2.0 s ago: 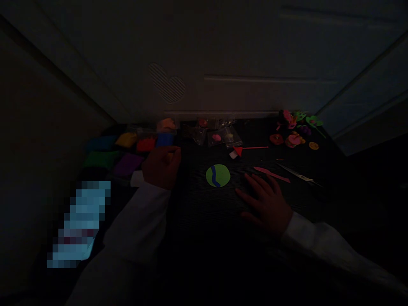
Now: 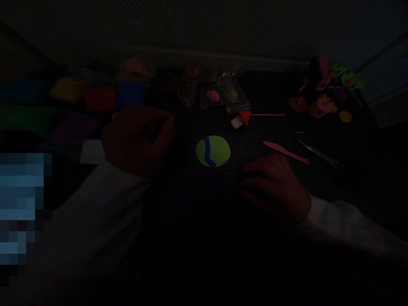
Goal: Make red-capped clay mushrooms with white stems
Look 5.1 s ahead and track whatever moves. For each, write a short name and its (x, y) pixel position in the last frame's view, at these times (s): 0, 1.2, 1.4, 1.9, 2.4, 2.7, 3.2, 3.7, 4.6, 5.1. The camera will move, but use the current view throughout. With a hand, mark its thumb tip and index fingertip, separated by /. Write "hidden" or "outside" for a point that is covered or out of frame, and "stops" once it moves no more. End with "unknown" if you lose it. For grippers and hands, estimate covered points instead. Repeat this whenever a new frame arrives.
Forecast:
right hand: (244, 191)/(243, 185) (252, 204)/(238, 181) (252, 207)/(236, 183) (250, 211)/(234, 184) (250, 210)/(235, 181) (254, 196)/(244, 166) (250, 202)/(235, 178) (249, 202)/(236, 173) (250, 197)/(241, 164) (246, 202)/(235, 170)

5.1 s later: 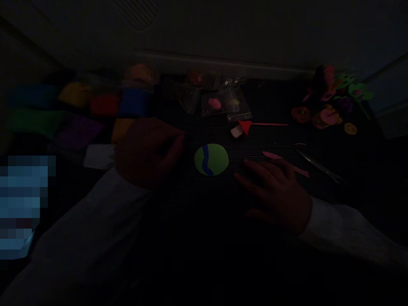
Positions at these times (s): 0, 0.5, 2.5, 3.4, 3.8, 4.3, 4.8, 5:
left hand: (183, 140)/(183, 138) (183, 139)/(186, 138) (187, 131)/(184, 114) unknown
right hand: (243, 213)/(233, 179) (243, 211)/(233, 176) (252, 174)/(250, 161) (357, 162)/(330, 134) unknown

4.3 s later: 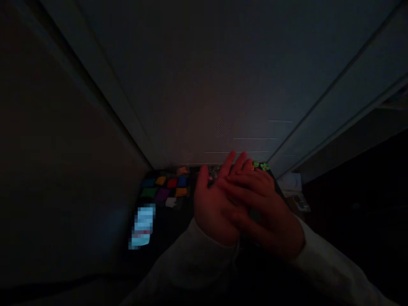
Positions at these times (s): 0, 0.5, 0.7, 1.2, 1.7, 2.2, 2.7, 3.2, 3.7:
thin dark clay strip: hidden (220, 190) (215, 187) (214, 186) (212, 186) (204, 185) (214, 189) (214, 184) (211, 187)
left hand: (207, 165)/(233, 152) (183, 162)/(208, 141) (178, 160)/(204, 139) (157, 147)/(192, 133) (176, 151)/(206, 136) (170, 147)/(202, 133) (181, 157)/(208, 141) (179, 152)/(208, 137) (174, 151)/(205, 135)
right hand: (231, 216)/(222, 188) (233, 227)/(221, 186) (228, 224)/(215, 186) (186, 225)/(189, 180) (219, 215)/(211, 177) (210, 213)/(202, 176) (225, 212)/(213, 182) (225, 205)/(213, 177) (224, 207)/(210, 179)

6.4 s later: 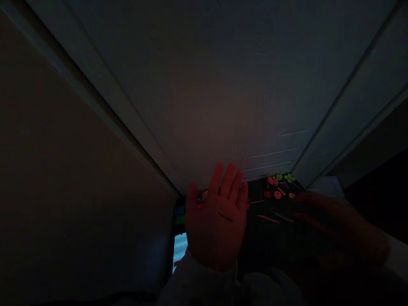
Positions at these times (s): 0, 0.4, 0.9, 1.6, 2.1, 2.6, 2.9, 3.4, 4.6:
thin dark clay strip: (226, 218) (238, 211) (239, 210) (240, 210) hidden hidden hidden hidden (224, 219)
left hand: (198, 182)/(219, 163) (200, 177)/(225, 154) unknown
right hand: (301, 218)/(295, 207) (261, 229)/(242, 205) (264, 247)/(236, 199) (264, 251)/(237, 200) (277, 280)/(240, 211) outside/(234, 219) (255, 299)/(227, 220) (248, 290)/(222, 217) (249, 279)/(224, 220)

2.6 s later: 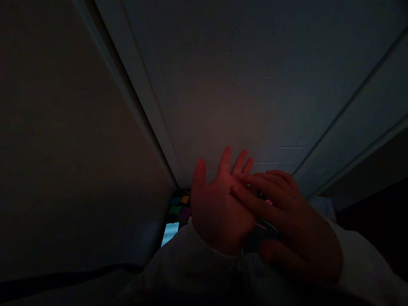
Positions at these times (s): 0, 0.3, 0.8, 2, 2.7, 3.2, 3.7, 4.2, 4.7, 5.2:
thin dark clay strip: hidden hidden hidden (222, 195) hidden hidden (228, 192) (230, 196) (230, 187) (231, 186)
left hand: (204, 159)/(231, 146) (202, 158)/(226, 146) (203, 159)/(226, 149) (206, 157)/(230, 147) (207, 158)/(233, 148) (208, 160)/(233, 148) (202, 161)/(228, 149) (202, 165)/(226, 152) (210, 170)/(235, 158) (215, 168)/(240, 159)
right hand: (257, 262)/(232, 191) (244, 256)/(225, 193) (237, 254)/(220, 193) (239, 243)/(222, 195) (240, 244)/(222, 189) (243, 240)/(223, 189) (246, 228)/(225, 183) (234, 201)/(233, 195) (236, 191)/(236, 189) (240, 193)/(234, 186)

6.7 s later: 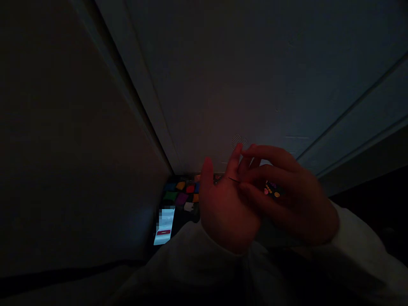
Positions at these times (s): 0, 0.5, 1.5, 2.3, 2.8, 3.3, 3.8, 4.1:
thin dark clay strip: (235, 180) (234, 196) (233, 200) hidden hidden (229, 190) (227, 185) (226, 186)
left hand: (212, 157)/(242, 144) (216, 158)/(247, 148) (210, 154)/(236, 142) (203, 143)/(233, 131) stops
right hand: (246, 187)/(245, 183) (256, 193)/(246, 180) (243, 203)/(239, 201) (252, 239)/(225, 180) (256, 262)/(223, 185) (275, 262)/(230, 179) (266, 264)/(230, 187) (261, 266)/(230, 188)

